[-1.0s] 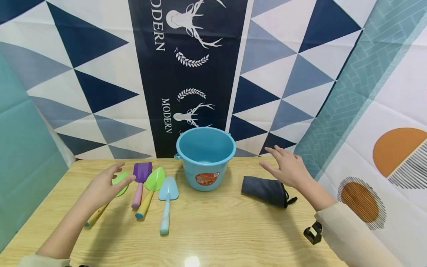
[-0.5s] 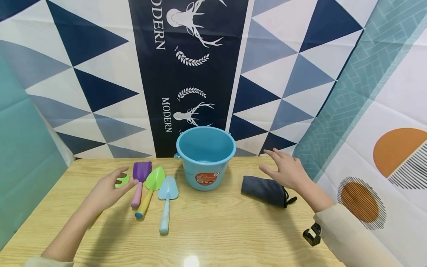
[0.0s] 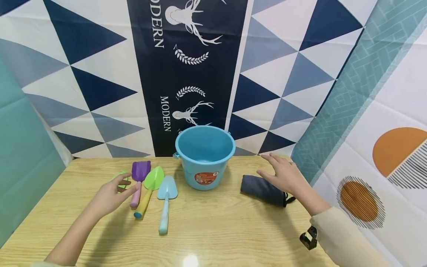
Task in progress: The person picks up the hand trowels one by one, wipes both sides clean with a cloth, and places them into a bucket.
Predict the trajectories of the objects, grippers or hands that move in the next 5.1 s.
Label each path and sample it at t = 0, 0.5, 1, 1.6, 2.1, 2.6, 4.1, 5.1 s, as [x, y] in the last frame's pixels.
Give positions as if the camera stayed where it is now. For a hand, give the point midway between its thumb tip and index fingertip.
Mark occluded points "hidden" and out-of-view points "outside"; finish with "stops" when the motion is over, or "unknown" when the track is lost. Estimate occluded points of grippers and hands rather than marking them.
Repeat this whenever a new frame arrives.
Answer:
left hand: [143, 180] [150, 187] [158, 197] [165, 200] [169, 204] [171, 206] [175, 212] [169, 209]
right hand: [267, 163] [266, 169] [263, 174] [261, 177] [260, 180] [259, 182] stops

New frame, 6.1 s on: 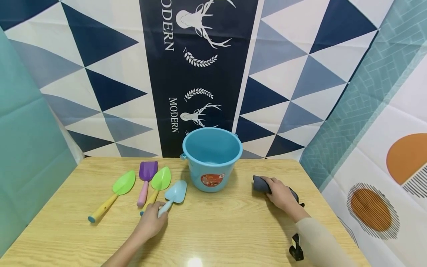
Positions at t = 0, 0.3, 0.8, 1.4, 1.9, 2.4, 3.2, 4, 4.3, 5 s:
light blue hand trowel: [171, 202] [170, 202] [171, 201] [177, 204] [181, 206] [186, 205] [191, 206] [197, 207] [199, 207] [202, 208]
dark gray and yellow cloth: [274, 189] [274, 187] [270, 184] [269, 183] [265, 182] [263, 182] [256, 185] [246, 187] [243, 187] [231, 191]
left hand: [172, 209] [171, 208] [170, 210] [174, 212] [179, 213] [182, 212] [187, 213] [191, 212] [194, 213] [198, 212]
right hand: [271, 184] [272, 182] [269, 180] [268, 179] [264, 179] [262, 180] [255, 184] [245, 187] [241, 188] [228, 193]

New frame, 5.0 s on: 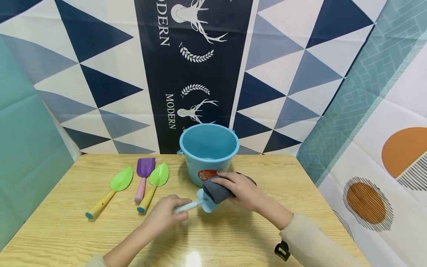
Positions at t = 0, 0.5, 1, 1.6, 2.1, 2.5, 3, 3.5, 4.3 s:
right hand: [225, 189] [220, 196] [217, 200] [223, 189] [218, 193] [220, 192] [220, 188] [223, 190] [220, 195]

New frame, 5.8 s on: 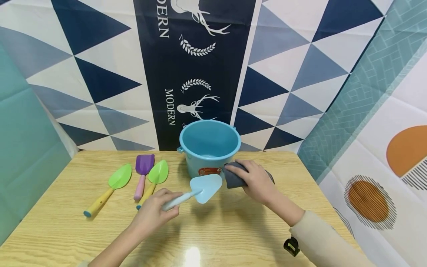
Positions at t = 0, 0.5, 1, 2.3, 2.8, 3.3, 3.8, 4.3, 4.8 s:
light blue hand trowel: [194, 193] [197, 186] [200, 182] [207, 183] [209, 186] [212, 184] [202, 180] [204, 176] [197, 174]
dark gray and yellow cloth: [247, 176] [241, 185] [233, 189] [224, 200] [227, 194] [223, 204] [234, 187] [225, 197] [233, 180]
left hand: [187, 201] [191, 195] [194, 193] [200, 193] [202, 195] [204, 194] [195, 192] [197, 187] [190, 187]
right hand: [239, 175] [240, 164] [236, 165] [228, 178] [232, 170] [224, 183] [238, 164] [226, 174] [238, 159]

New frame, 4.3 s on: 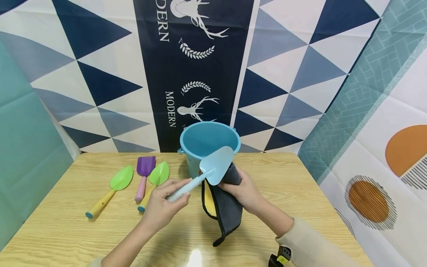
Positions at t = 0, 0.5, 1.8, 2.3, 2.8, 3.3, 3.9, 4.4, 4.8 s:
light blue hand trowel: [204, 177] [197, 174] [197, 171] [196, 168] [195, 166] [201, 172] [203, 172] [203, 170] [199, 169]
dark gray and yellow cloth: [225, 197] [232, 181] [227, 179] [221, 190] [217, 200] [222, 190] [219, 197] [221, 200] [229, 194]
left hand: [197, 187] [190, 187] [191, 185] [192, 182] [191, 181] [195, 186] [198, 185] [194, 185] [189, 182]
right hand: [226, 175] [237, 159] [235, 158] [228, 166] [221, 176] [229, 165] [225, 172] [224, 174] [233, 171]

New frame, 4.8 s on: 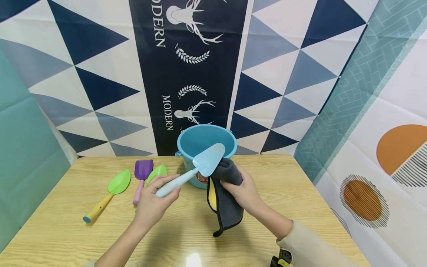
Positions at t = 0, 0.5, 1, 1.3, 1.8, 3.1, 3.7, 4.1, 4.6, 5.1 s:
light blue hand trowel: [195, 170] [187, 164] [180, 154] [178, 151] [177, 145] [181, 141] [183, 142] stops
dark gray and yellow cloth: [225, 194] [235, 192] [242, 191] [244, 190] [245, 192] stops
left hand: [186, 183] [178, 176] [171, 165] [169, 160] [170, 152] [177, 144] [179, 144] [180, 144] [181, 139] [185, 136]
right hand: [229, 172] [239, 170] [245, 171] [247, 170] [246, 172] [247, 174] [247, 176] stops

